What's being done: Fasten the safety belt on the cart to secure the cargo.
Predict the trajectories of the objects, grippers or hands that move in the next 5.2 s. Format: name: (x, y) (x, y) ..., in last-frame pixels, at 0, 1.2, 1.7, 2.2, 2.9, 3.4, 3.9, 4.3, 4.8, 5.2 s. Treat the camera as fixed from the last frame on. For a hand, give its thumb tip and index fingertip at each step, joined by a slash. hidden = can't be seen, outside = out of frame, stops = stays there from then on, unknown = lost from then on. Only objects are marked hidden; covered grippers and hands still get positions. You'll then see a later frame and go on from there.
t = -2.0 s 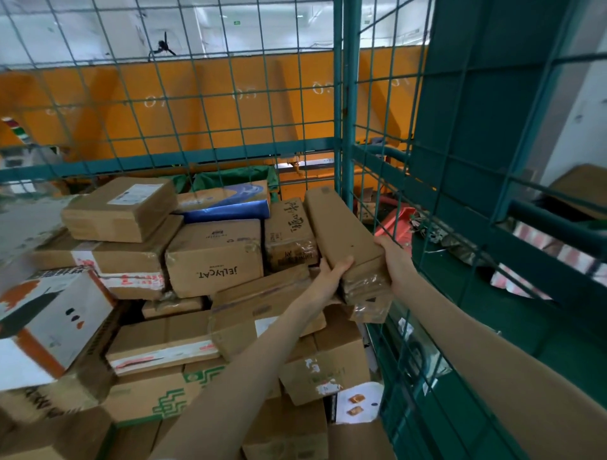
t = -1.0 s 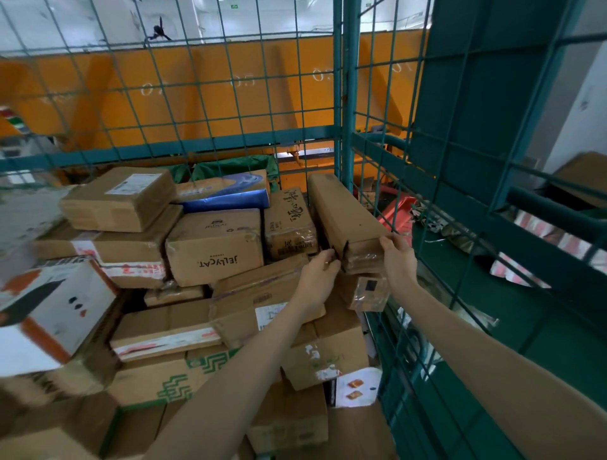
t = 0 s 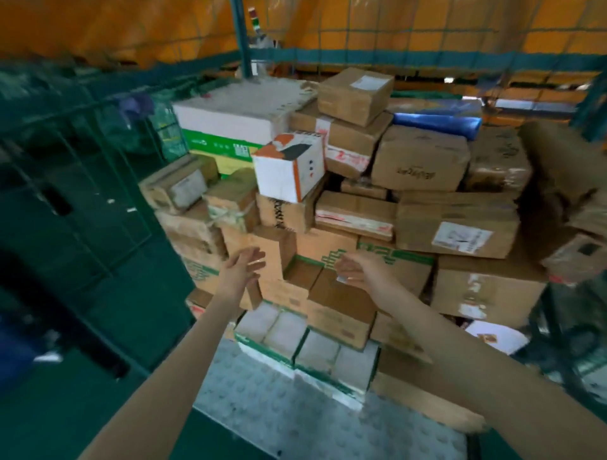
black strap with metal tongue: (55, 311) outside outside (15, 265) (105, 306) (104, 312) outside outside outside outside
left hand: (250, 249)/(260, 252) (85, 289)/(92, 295) (121, 280)/(127, 278) (149, 297)/(147, 301) (235, 356)/(227, 350) (269, 361)/(262, 361) (232, 422)/(232, 425) (205, 433)/(217, 420) (216, 431)/(224, 426) (201, 441)/(209, 435)
right hand: (343, 254)/(340, 256) (150, 300)/(149, 295) (144, 322)/(142, 307) (176, 333)/(194, 325) (267, 390)/(276, 392) (296, 384)/(292, 383) (281, 449)/(275, 438) outside outside outside

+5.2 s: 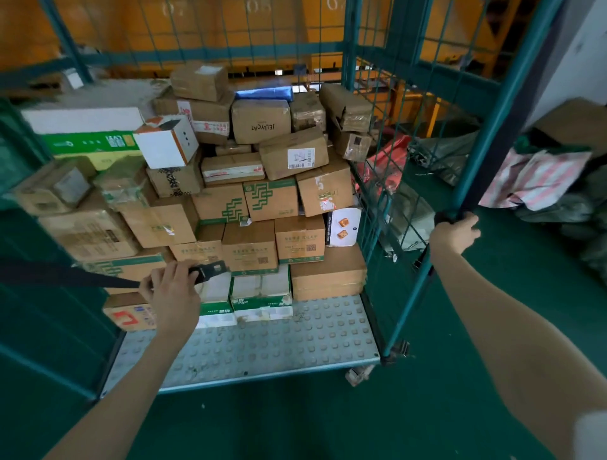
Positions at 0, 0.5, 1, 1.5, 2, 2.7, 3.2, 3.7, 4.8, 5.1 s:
black strap with metal tongue: (81, 277) (86, 272) (95, 275) (63, 274) (77, 274) (28, 275) outside outside outside outside
black strap with metal buckle: (493, 161) (492, 159) (481, 168) (464, 151) (439, 169) (374, 188) (332, 182) (314, 187) (281, 169) (288, 169)
left hand: (183, 276)/(186, 273) (182, 270)/(184, 266) (182, 274)/(183, 275) (179, 279)/(182, 276) (183, 282)/(187, 277) (178, 284)/(187, 281) (165, 270)/(176, 267) (161, 270)/(173, 268) (158, 243)/(171, 236) (165, 238)/(169, 216)
right hand: (454, 233)/(468, 218) (470, 212)/(481, 207) (459, 229)/(459, 229) (394, 235)/(397, 229) (334, 288)/(339, 289) (267, 270)/(261, 280) (236, 224)/(230, 237) (232, 222)/(223, 236) (207, 204)/(195, 219) (210, 203)/(199, 211)

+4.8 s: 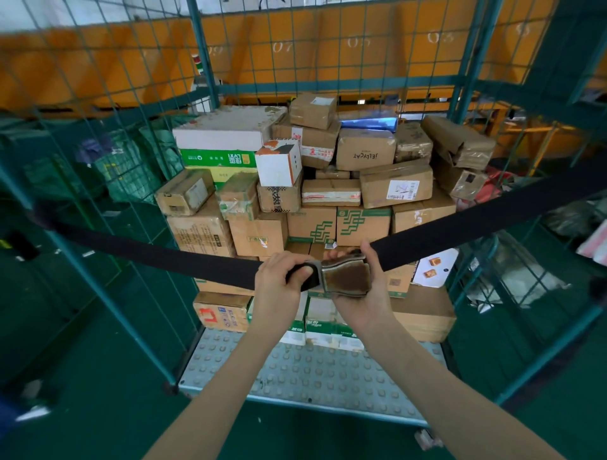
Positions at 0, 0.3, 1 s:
black strap with metal tongue: (175, 262) (179, 256) (176, 249)
left hand: (305, 268)/(313, 261) (306, 262)/(315, 242) (300, 268)/(305, 258)

